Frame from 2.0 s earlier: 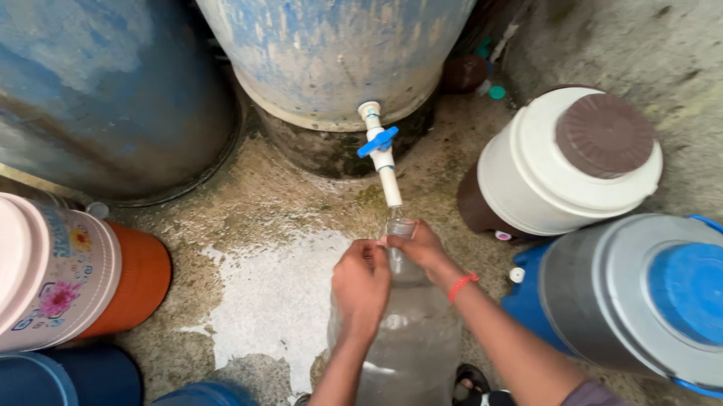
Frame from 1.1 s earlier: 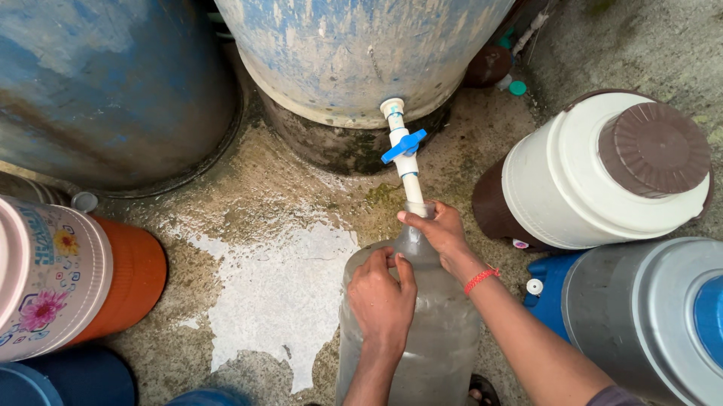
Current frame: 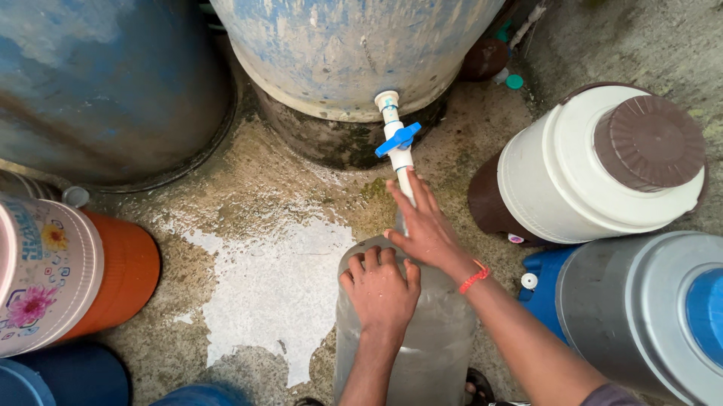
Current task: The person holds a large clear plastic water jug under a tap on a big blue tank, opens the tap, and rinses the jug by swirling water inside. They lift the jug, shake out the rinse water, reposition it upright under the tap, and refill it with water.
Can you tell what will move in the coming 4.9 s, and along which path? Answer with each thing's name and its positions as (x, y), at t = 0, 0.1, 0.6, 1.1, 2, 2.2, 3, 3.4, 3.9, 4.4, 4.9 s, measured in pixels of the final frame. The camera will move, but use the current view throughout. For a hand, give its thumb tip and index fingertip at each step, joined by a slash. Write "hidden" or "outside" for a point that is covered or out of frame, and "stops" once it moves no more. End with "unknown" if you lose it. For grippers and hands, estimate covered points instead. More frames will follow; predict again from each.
large clear plastic water jug: (409, 316) (408, 316) (404, 327) (406, 327) (401, 330) (401, 328) (389, 314) (390, 314) (394, 316) (398, 322) (394, 323)
left hand: (406, 263)/(387, 255) (406, 263)/(389, 256) (429, 257)/(419, 231) (401, 264)/(381, 250) (389, 274)/(366, 250) (381, 273)/(363, 249) (358, 264)/(343, 245) (357, 266)/(338, 249) (364, 265)/(332, 256) (357, 262)/(324, 259) (350, 262)/(320, 257)
right hand: (386, 232)/(390, 181) (399, 220)/(414, 167) (411, 282)/(410, 259) (412, 273)/(436, 250) (411, 275)/(415, 261) (394, 286)/(396, 255) (380, 289)/(408, 261) (392, 281)/(415, 264) (386, 283)/(417, 268) (392, 278)/(415, 273) (392, 279)/(416, 276)

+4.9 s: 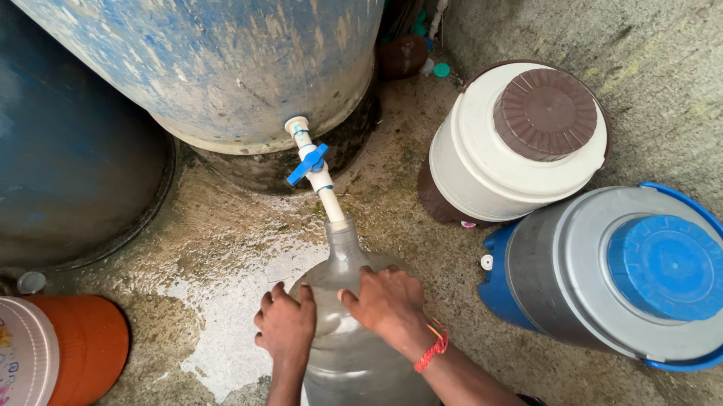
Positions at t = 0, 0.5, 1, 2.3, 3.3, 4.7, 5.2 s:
large clear plastic water jug: (359, 336) (358, 334) (357, 332) (358, 317) (366, 315) (376, 332) (374, 335)
left hand: (307, 286)/(280, 287) (316, 281)/(295, 281) (318, 280)/(296, 278) (331, 284)/(320, 272) (329, 286)/(317, 274) (334, 283)/(326, 272) (333, 283)/(324, 273)
right hand: (343, 296)/(370, 286) (342, 296)/(373, 286) (336, 302)/(369, 277) (311, 218)/(303, 193) (309, 205)/(320, 209) (357, 255)/(368, 230) (344, 332)/(376, 257)

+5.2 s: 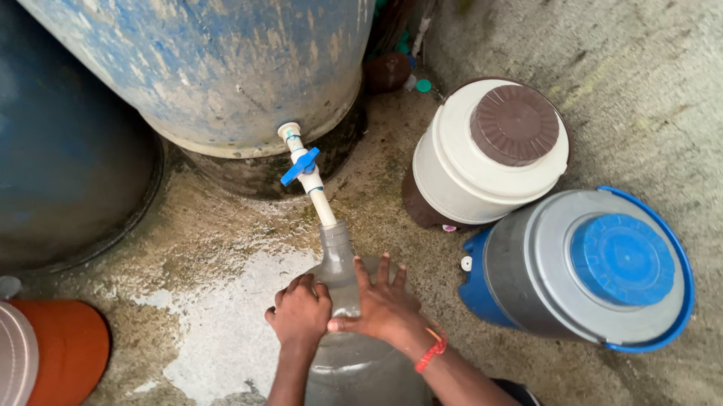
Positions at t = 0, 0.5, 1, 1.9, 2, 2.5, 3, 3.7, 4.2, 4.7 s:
large clear plastic water jug: (359, 336) (345, 337) (341, 321) (336, 327) (334, 328) (334, 334) (340, 336) (352, 328) (347, 331) (355, 332)
left hand: (320, 286)/(311, 277) (278, 321)/(299, 339) (286, 244)/(280, 259) (261, 321)/(274, 323) (251, 328)/(269, 333) (291, 319)/(322, 323) (297, 306)/(271, 298) (315, 286)/(296, 277) (317, 286)/(297, 278) (333, 285)/(306, 285)
right hand: (331, 332)/(362, 260) (314, 339)/(356, 277) (311, 327)/(342, 264) (307, 326)/(339, 264) (302, 331)/(333, 265) (302, 358)/(333, 277) (325, 303)/(341, 269) (378, 247)/(374, 260) (359, 208)/(356, 227) (329, 229)/(337, 221)

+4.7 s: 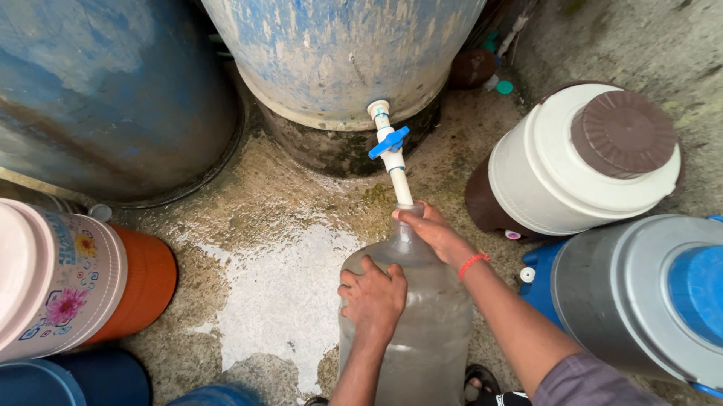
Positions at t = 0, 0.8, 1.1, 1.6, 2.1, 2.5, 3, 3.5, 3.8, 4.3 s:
large clear plastic water jug: (407, 318) (456, 292) (459, 273) (442, 265) (441, 266) (430, 295) (471, 274) (384, 292) (439, 276) (329, 326)
left hand: (395, 268)/(366, 263) (384, 166)/(369, 152) (400, 140)/(374, 133) (398, 147)/(376, 141) (395, 151)/(375, 144) (292, 205)/(299, 207) (302, 275)/(307, 269) (274, 256)/(279, 246) (413, 277)/(403, 247) (258, 272)/(278, 280)
right hand: (395, 214)/(401, 208) (449, 261)/(469, 232) (425, 266)/(446, 239) (408, 272)/(430, 246) (403, 268)/(426, 239) (367, 277)/(381, 246) (472, 230)/(490, 207) (336, 342)/(334, 318) (475, 274)/(474, 250) outside/(261, 379)

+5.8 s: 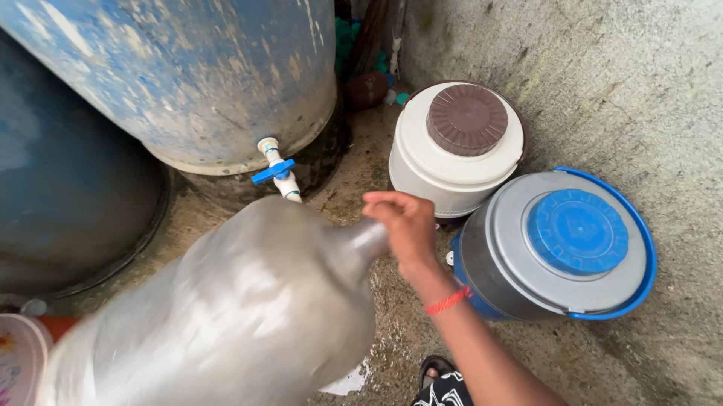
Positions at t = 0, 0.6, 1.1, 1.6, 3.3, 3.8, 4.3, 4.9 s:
large clear plastic water jug: (220, 316) (218, 246) (180, 258) (227, 251) (157, 272) (252, 243) (203, 248) (281, 208)
left hand: (94, 266)/(109, 247) (61, 155)/(82, 128) (3, 311)/(37, 270) (202, 332)/(237, 316) unknown
right hand: (373, 211)/(366, 202) (366, 247)/(351, 250) (403, 201)/(392, 205) (81, 66)/(122, 63) (455, 100)/(376, 138) unknown

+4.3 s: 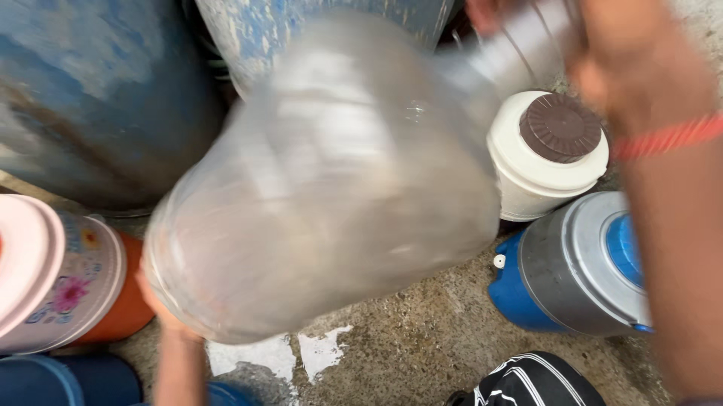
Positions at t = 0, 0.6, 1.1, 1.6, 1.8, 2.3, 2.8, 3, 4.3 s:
large clear plastic water jug: (328, 186) (377, 172) (304, 172) (357, 217) (378, 222) (364, 290) (395, 287) (335, 282) (419, 282)
left hand: (161, 247)/(209, 222) outside (189, 21)/(223, 58) (250, 302)/(277, 300) (253, 248)/(255, 267) (349, 239)/(352, 219) (435, 241)/(433, 224) (245, 221)/(264, 203) (389, 221)/(382, 209)
right hand: outside (451, 221)/(430, 227) (466, 200)/(447, 203) (379, 50)/(391, 58) (390, 144)/(406, 122) (352, 263)/(367, 199) (454, 188)/(429, 182) (371, 227)/(360, 209) (447, 188)/(441, 186)

